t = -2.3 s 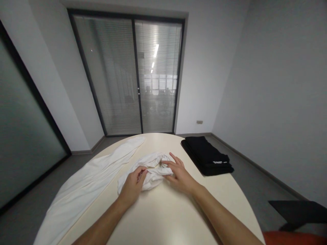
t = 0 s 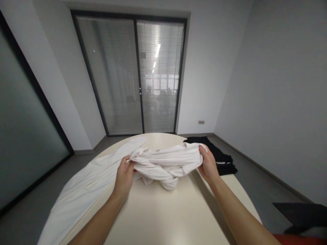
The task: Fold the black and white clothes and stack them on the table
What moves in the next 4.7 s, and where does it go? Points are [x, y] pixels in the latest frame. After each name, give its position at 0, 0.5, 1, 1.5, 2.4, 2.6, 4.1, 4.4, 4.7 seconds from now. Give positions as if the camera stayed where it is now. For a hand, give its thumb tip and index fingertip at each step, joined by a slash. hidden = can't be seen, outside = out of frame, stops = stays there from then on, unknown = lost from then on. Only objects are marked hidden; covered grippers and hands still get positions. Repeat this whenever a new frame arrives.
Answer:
white T-shirt: [165, 164] [158, 174] [162, 175] [162, 185] [161, 173] [159, 175] [153, 171] [153, 169] [159, 169]
left hand: [137, 158]/[136, 156] [153, 175]/[133, 155] [140, 165]/[136, 152] [149, 186]/[156, 174] [151, 182]/[155, 171] [147, 176]/[152, 174] [134, 160]/[133, 161] [122, 157]/[120, 158] [143, 174]/[145, 168]
right hand: [198, 146]/[197, 147] [171, 184]/[170, 172] [184, 161]/[180, 157] [166, 182]/[169, 156] [169, 175]/[168, 168] [172, 168]/[171, 170] [181, 160]/[180, 160] [193, 154]/[193, 153] [173, 175]/[168, 170]

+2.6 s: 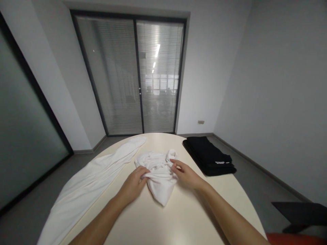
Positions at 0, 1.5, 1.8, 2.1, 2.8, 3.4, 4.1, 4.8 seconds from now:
white T-shirt: [159, 175] [153, 171] [153, 169] [158, 169] [155, 168] [161, 170] [165, 170] [165, 201]
left hand: [148, 175]/[152, 174] [134, 160]/[133, 161] [122, 157]/[121, 158] [144, 174]/[145, 168] [117, 155]/[118, 155] [138, 178]/[143, 168] [143, 189]/[150, 183] [154, 190]/[160, 183]
right hand: [172, 168]/[171, 170] [181, 161]/[179, 160] [193, 154]/[193, 153] [173, 175]/[167, 170] [196, 152]/[195, 150] [180, 183]/[177, 182] [177, 188]/[176, 185] [175, 189]/[169, 178]

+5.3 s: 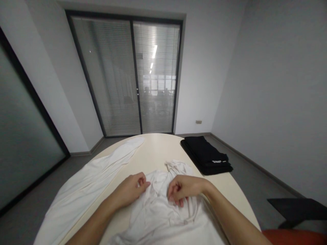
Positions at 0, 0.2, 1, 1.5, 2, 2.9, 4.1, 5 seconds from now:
white T-shirt: [163, 208] [164, 207] [162, 202] [162, 202] [161, 201] [160, 203] [159, 200] [151, 186]
left hand: [149, 184]/[147, 188] [153, 185]/[152, 172] [136, 167]/[132, 172] [138, 173]/[136, 177] [131, 163]/[126, 160] [120, 161]/[124, 163] [122, 161]/[123, 161] [130, 157]/[131, 145]
right hand: [171, 202]/[170, 201] [173, 170]/[173, 162] [184, 173]/[186, 174] [177, 172]/[177, 172] [182, 167]/[179, 160] [181, 167]/[183, 166] [183, 151]/[182, 153] [169, 154]/[169, 146]

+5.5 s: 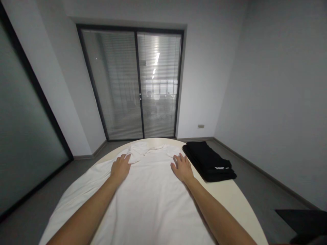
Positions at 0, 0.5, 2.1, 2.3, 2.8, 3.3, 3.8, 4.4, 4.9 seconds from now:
left hand: [129, 163]/[131, 157] [116, 153]/[111, 150] [139, 185]/[143, 173] [138, 188]/[142, 175] [143, 186]/[142, 173] [146, 178]/[142, 169] stops
right hand: [173, 164]/[175, 156] [172, 167]/[173, 160] outside outside outside [154, 199]/[154, 198] [180, 155]/[182, 156] [183, 151]/[185, 152] [185, 153]/[186, 155]

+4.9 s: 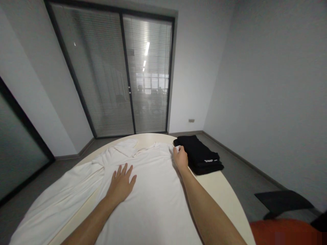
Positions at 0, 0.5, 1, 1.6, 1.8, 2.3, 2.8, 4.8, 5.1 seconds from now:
right hand: [176, 148]/[177, 150] [163, 156]/[164, 153] [168, 154]/[169, 155] [161, 157]/[163, 155] [145, 157]/[145, 157] [134, 153]/[136, 144] [130, 148]/[130, 143] [118, 163]/[121, 152] [110, 169]/[116, 152]

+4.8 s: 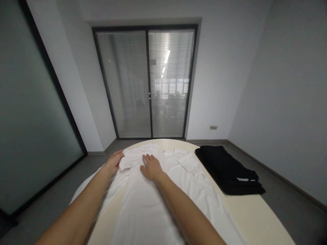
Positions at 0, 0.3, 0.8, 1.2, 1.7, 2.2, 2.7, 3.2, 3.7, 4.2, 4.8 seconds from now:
white T-shirt: [167, 197] [166, 197] [165, 197] [165, 198] [165, 197] [166, 200] [166, 200] [165, 200] [165, 201] [161, 201] [160, 200]
left hand: [126, 155]/[124, 150] [126, 157]/[126, 157] [129, 153]/[128, 151] [141, 153]/[139, 151] [136, 169]/[138, 164] [141, 171]/[142, 163] [151, 184]/[152, 171] [151, 185]/[153, 173] stops
right hand: [142, 167]/[144, 156] [135, 171]/[139, 156] [135, 166]/[140, 154] [147, 150]/[145, 153] [151, 159]/[148, 152] [176, 161]/[179, 156] [181, 165]/[184, 160] [200, 166]/[200, 165] [194, 163]/[191, 159] [183, 163]/[176, 156] [174, 171]/[168, 157]

